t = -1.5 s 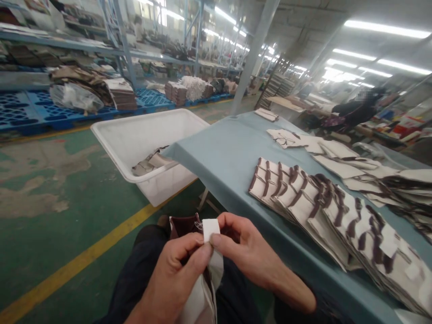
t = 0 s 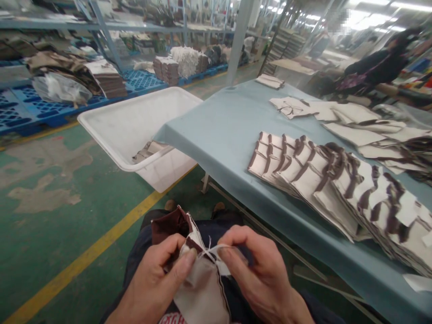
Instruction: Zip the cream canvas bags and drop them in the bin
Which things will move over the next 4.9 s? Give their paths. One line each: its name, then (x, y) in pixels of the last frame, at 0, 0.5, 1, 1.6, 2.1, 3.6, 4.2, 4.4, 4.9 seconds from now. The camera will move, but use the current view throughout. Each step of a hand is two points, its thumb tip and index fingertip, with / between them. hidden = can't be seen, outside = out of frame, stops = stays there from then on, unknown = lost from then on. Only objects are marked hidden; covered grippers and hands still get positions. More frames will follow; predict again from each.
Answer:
cream canvas bag with brown lining: (194, 281) (189, 295) (182, 290) (184, 283) (187, 280) (186, 288) (188, 293) (170, 298) (176, 309)
white label strip: (216, 252) (199, 256) (192, 258) (195, 255) (200, 252) (185, 273) (200, 273) (185, 274) (194, 313)
left hand: (197, 251)/(189, 272) (186, 255)/(194, 268) (180, 257)/(182, 267) (179, 254)/(186, 262) (181, 253)/(185, 262) (175, 256)/(171, 283) (179, 240)/(172, 258) (172, 237)/(161, 257) (175, 255)/(168, 282)
right hand: (218, 250)/(216, 261) (196, 251)/(199, 264) (189, 254)/(191, 267) (189, 247)/(193, 259) (191, 243)/(196, 251) (170, 255)/(190, 265) (188, 228)/(198, 246) (204, 215)/(201, 216) (167, 270)/(203, 262)

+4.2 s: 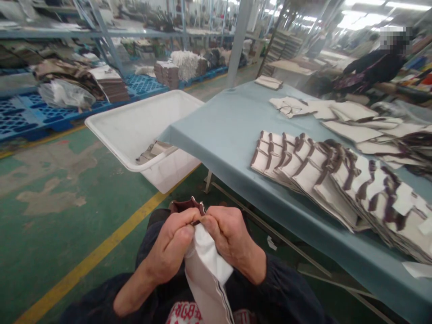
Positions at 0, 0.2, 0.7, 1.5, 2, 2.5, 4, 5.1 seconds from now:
cream canvas bag with brown lining: (203, 270) (190, 270) (196, 277) (194, 265) (198, 259) (199, 268) stops
white label strip: (213, 254) (200, 251) (211, 279) (201, 259) (199, 265) (212, 275) (209, 275) (217, 272)
left hand: (192, 225)/(187, 241) (188, 220)/(179, 237) (192, 234)/(187, 257) (181, 223)/(195, 226) (180, 228)/(198, 232) (183, 232)/(201, 237) (204, 233)/(187, 254) (198, 245)/(196, 265)
right hand: (200, 215)/(208, 233) (213, 204)/(210, 206) (188, 244)/(216, 241) (198, 227)/(203, 233) (198, 233)/(201, 237) (213, 242)/(209, 249) (212, 232)/(210, 249) (210, 228)/(214, 246)

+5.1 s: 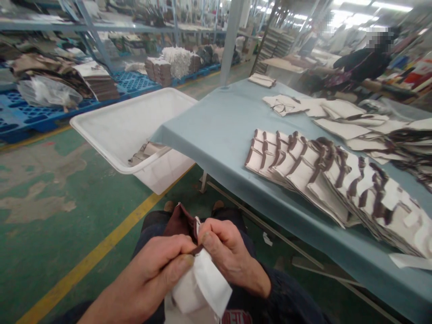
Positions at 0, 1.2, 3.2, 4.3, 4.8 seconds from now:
cream canvas bag with brown lining: (191, 279) (201, 279) (183, 259) (194, 276) (188, 272)
white label strip: (211, 282) (219, 281) (134, 264) hidden hidden
left hand: (191, 253)/(189, 275) (198, 241)/(189, 268) (141, 211)/(137, 231) (199, 243)/(209, 250) (195, 246)/(194, 268)
right hand: (202, 237)/(208, 253) (215, 237)/(216, 261) (214, 239)/(217, 242) (222, 236)/(226, 246) (200, 257)/(215, 248)

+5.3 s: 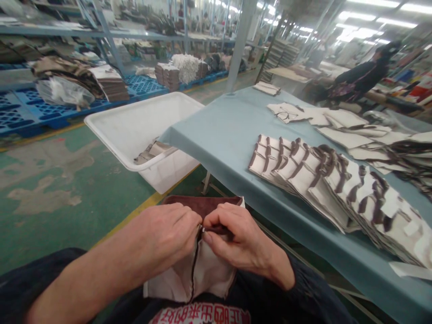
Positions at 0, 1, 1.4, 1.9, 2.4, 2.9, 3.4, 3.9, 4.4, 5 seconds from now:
cream canvas bag with brown lining: (191, 261) (189, 264) (188, 265) (183, 265) (173, 267) (169, 273) (169, 272) (175, 271) (176, 276) (173, 283)
left hand: (182, 225)/(186, 245) (193, 248)/(191, 264) (199, 247)/(189, 259) (194, 239)/(184, 254) (188, 237)/(181, 253) (183, 247)/(172, 259) (182, 243)/(175, 255) (189, 240)/(179, 255) (193, 247)/(177, 262) (188, 254)/(179, 270)
right hand: (204, 233)/(208, 237) (198, 253)/(211, 249) (201, 245)/(210, 244) (202, 240)/(202, 245) (201, 232)/(197, 246) (197, 238)/(191, 247) (191, 239)/(188, 245) (198, 231)/(198, 248) (203, 237)/(205, 253) (204, 246)/(200, 255)

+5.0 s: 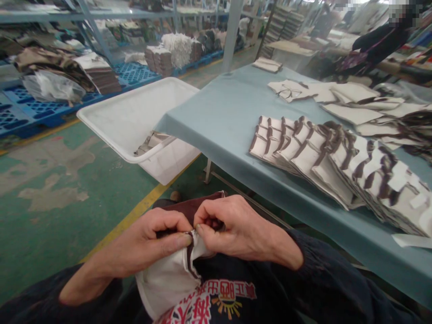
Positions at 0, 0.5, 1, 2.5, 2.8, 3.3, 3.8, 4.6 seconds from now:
cream canvas bag with brown lining: (175, 263) (177, 262) (179, 260) (188, 233) (203, 233) (202, 240) (223, 222) (235, 242)
left hand: (189, 236)/(181, 251) (186, 237)/(181, 255) (185, 231)/(181, 247) (191, 199)/(192, 208) (197, 202)/(197, 207) (199, 199)/(194, 213) (209, 199)/(207, 214) (215, 220)/(229, 223)
right hand: (204, 228)/(201, 236) (202, 232)/(200, 240) (204, 231)/(204, 236) (204, 200)/(203, 205) (210, 201)/(213, 206) (213, 203)/(214, 209) (213, 218)/(225, 212) (216, 241)/(230, 231)

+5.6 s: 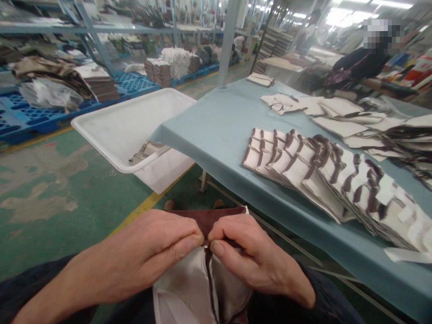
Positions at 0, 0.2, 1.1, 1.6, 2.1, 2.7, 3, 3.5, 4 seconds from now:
cream canvas bag with brown lining: (203, 274) (202, 272) (185, 278) (176, 271) (179, 286) (190, 267) (180, 253) (208, 287) (212, 282)
left hand: (203, 234)/(189, 259) (203, 238)/(189, 263) (195, 227)/(180, 244) (189, 219)/(171, 247) (205, 247)/(172, 261) (185, 235)/(164, 253) (151, 204)/(135, 226) (193, 253)/(188, 250) (189, 233)/(195, 247)
right hand: (213, 244)/(219, 261) (212, 240)/(215, 258) (195, 246)/(205, 255) (199, 231)/(202, 242) (196, 247)/(204, 254) (203, 240)/(208, 226) (200, 228)/(218, 223) (182, 269)/(215, 256) (186, 272)/(217, 249)

